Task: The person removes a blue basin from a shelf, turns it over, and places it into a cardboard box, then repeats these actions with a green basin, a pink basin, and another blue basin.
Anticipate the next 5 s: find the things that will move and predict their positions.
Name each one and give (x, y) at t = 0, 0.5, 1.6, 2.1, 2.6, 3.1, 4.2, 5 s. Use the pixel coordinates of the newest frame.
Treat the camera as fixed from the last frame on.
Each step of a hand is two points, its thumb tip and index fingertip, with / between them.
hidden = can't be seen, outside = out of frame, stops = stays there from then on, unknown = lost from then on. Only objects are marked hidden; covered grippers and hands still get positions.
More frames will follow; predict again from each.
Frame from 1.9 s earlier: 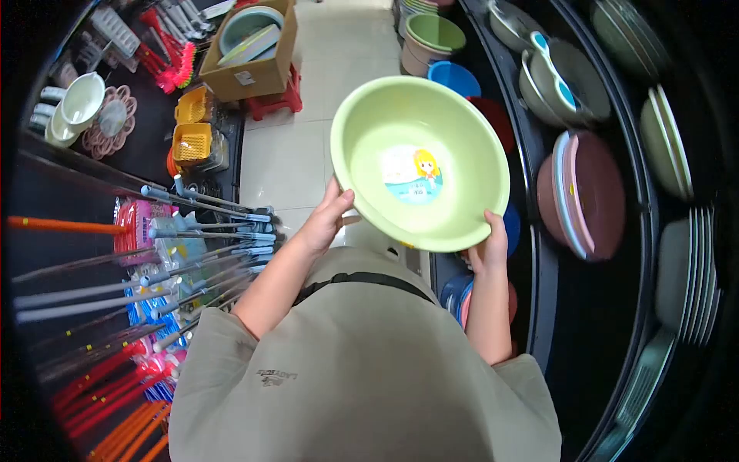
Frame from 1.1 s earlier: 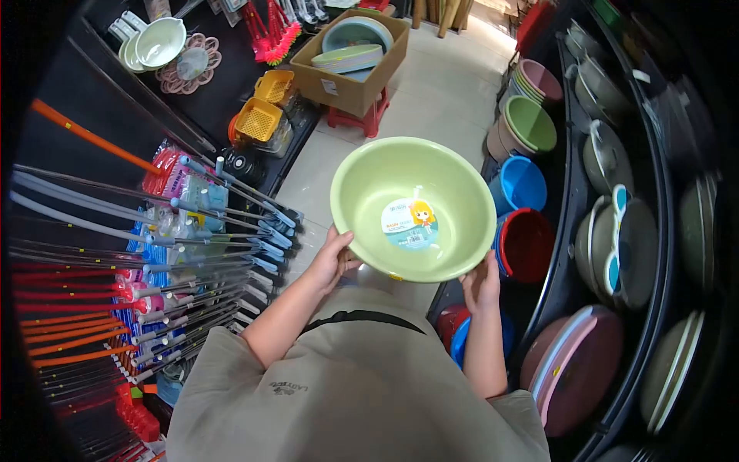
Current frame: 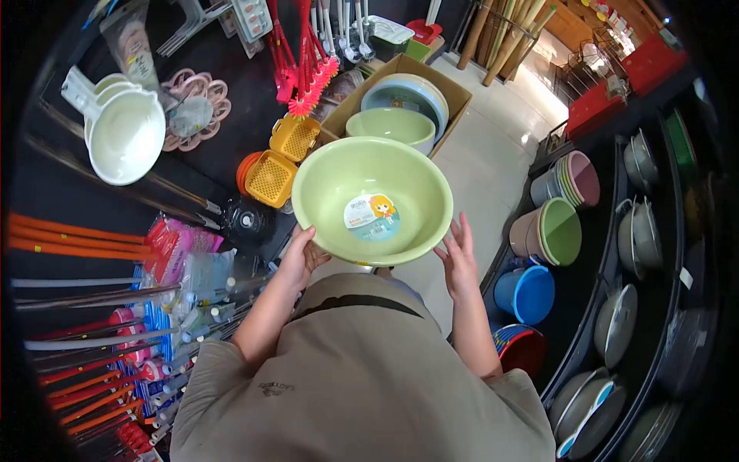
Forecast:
light green basin with cartoon sticker: (372, 202) (401, 134) (386, 109) (386, 112) (389, 118) (389, 118) (398, 116) (389, 100)
stack of nested pastel basins: (390, 128) (390, 128) (390, 128) (390, 128) (390, 128) (390, 128) (399, 152) (401, 122)
left hand: (311, 227)/(317, 219) (346, 142)/(350, 155) (352, 95)/(351, 107) (353, 112)/(348, 117) (353, 130)/(350, 125) (370, 148)/(377, 138) (399, 151)/(396, 135) (418, 102)/(405, 98)
right hand: (453, 238)/(459, 218) (449, 150)/(461, 127) (409, 102)/(426, 109) (405, 109)/(421, 112) (403, 133)/(421, 127) (410, 146)/(425, 144) (482, 253)/(490, 255) unknown

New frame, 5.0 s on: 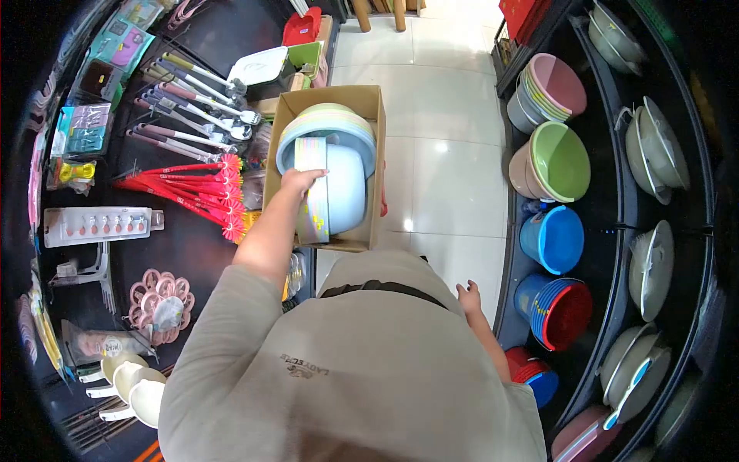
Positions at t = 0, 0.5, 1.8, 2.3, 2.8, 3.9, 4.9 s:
light green basin with cartoon sticker: (299, 191) (306, 198) (326, 182) (333, 173) stops
stack of nested pastel basins: (329, 189) (329, 187) (313, 151) (290, 50) stops
left hand: (325, 175)/(313, 174) (316, 158)/(308, 166) (307, 151)/(315, 155) (344, 206)/(347, 213) (439, 277)/(433, 285) (522, 351)/(518, 349) (595, 425)/(607, 414)

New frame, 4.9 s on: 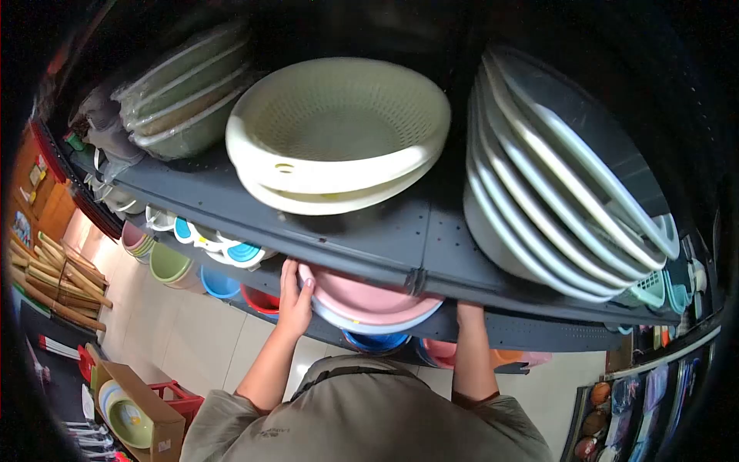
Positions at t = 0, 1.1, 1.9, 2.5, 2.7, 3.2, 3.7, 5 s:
pink basin with cartoon sticker: (369, 293) (375, 301) (392, 179) (352, 225) (343, 235) (335, 324) (248, 438) outside
left hand: (307, 281)/(295, 258) (312, 275)/(296, 255) (365, 172)/(354, 164) (327, 224)/(315, 217) (317, 233)/(305, 224) (266, 353)/(251, 305) outside/(199, 441) outside

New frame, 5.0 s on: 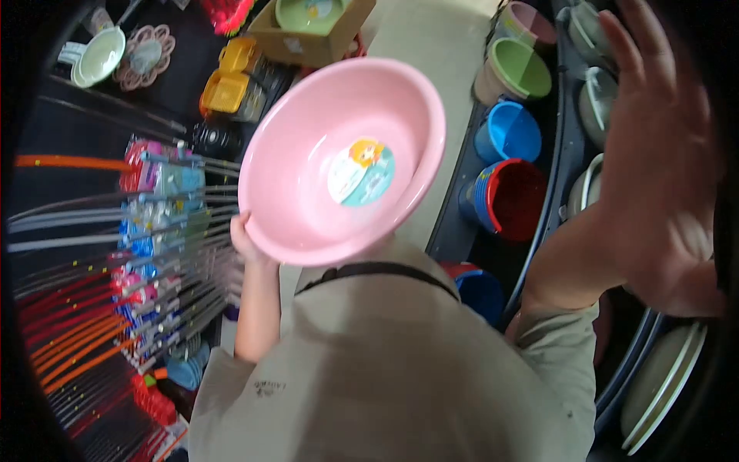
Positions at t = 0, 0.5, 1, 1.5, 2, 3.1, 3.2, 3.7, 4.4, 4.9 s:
pink basin with cartoon sticker: (343, 163) (313, 122) (268, 56) (283, 19) (289, 5) (291, 9) (292, 10) (292, 11) (298, 7) (298, 7)
left hand: (244, 213)/(266, 193) (230, 163)/(254, 147) (209, 83)/(215, 74) (237, 37)/(233, 37) (257, 31)/(243, 25) (258, 21)/(254, 14) (259, 21)/(254, 15) (254, 23)/(256, 27) (255, 58)/(259, 61) (266, 96)/(270, 89)

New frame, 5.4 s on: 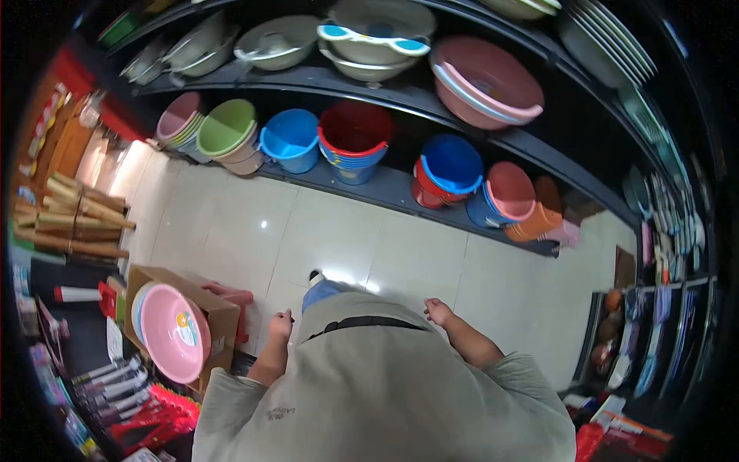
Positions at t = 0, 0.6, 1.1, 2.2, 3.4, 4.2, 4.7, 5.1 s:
pink basin with cartoon sticker: (490, 79) (490, 79) (490, 79) (499, 85) (485, 134) (429, 221) (301, 369) (220, 366)
left hand: (287, 313)/(287, 318) (329, 221)/(327, 224) (392, 130)/(388, 114) (457, 77)/(438, 59) (418, 212)/(396, 158) (398, 329)/(326, 298) (347, 412)/(307, 430) (289, 420)/(259, 442)
right hand: (424, 299)/(425, 302) (434, 288)/(434, 292) (446, 211)/(444, 216) (530, 101)/(530, 100) unknown

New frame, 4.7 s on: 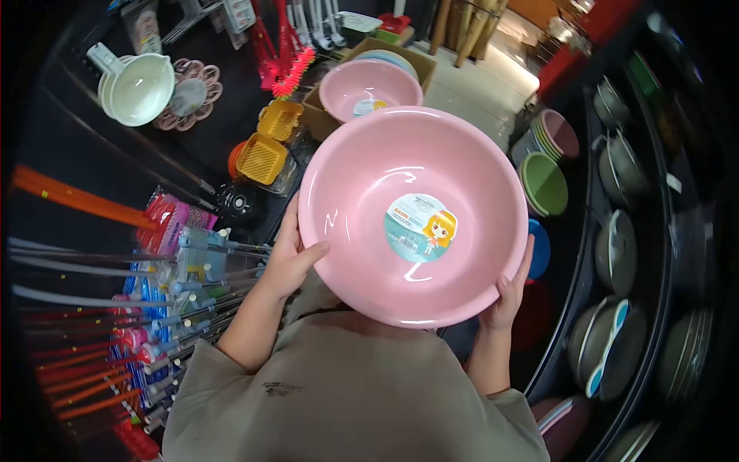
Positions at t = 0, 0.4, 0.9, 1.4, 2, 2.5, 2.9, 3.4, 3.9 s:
pink basin with cartoon sticker: (413, 216) (416, 137) (411, 120) (380, 67) (372, 69) (369, 81) (369, 81) (376, 77) (376, 77)
left hand: (329, 246)/(306, 191) (338, 178)/(306, 133) unknown
right hand: (504, 278)/(526, 235) (504, 178)/(513, 143) (490, 135)/(494, 115) (435, 83)/(448, 76) (411, 88)/(427, 92) (402, 107)/(422, 108) (409, 117)/(415, 129) (410, 217)/(414, 224) (385, 305)/(389, 310)

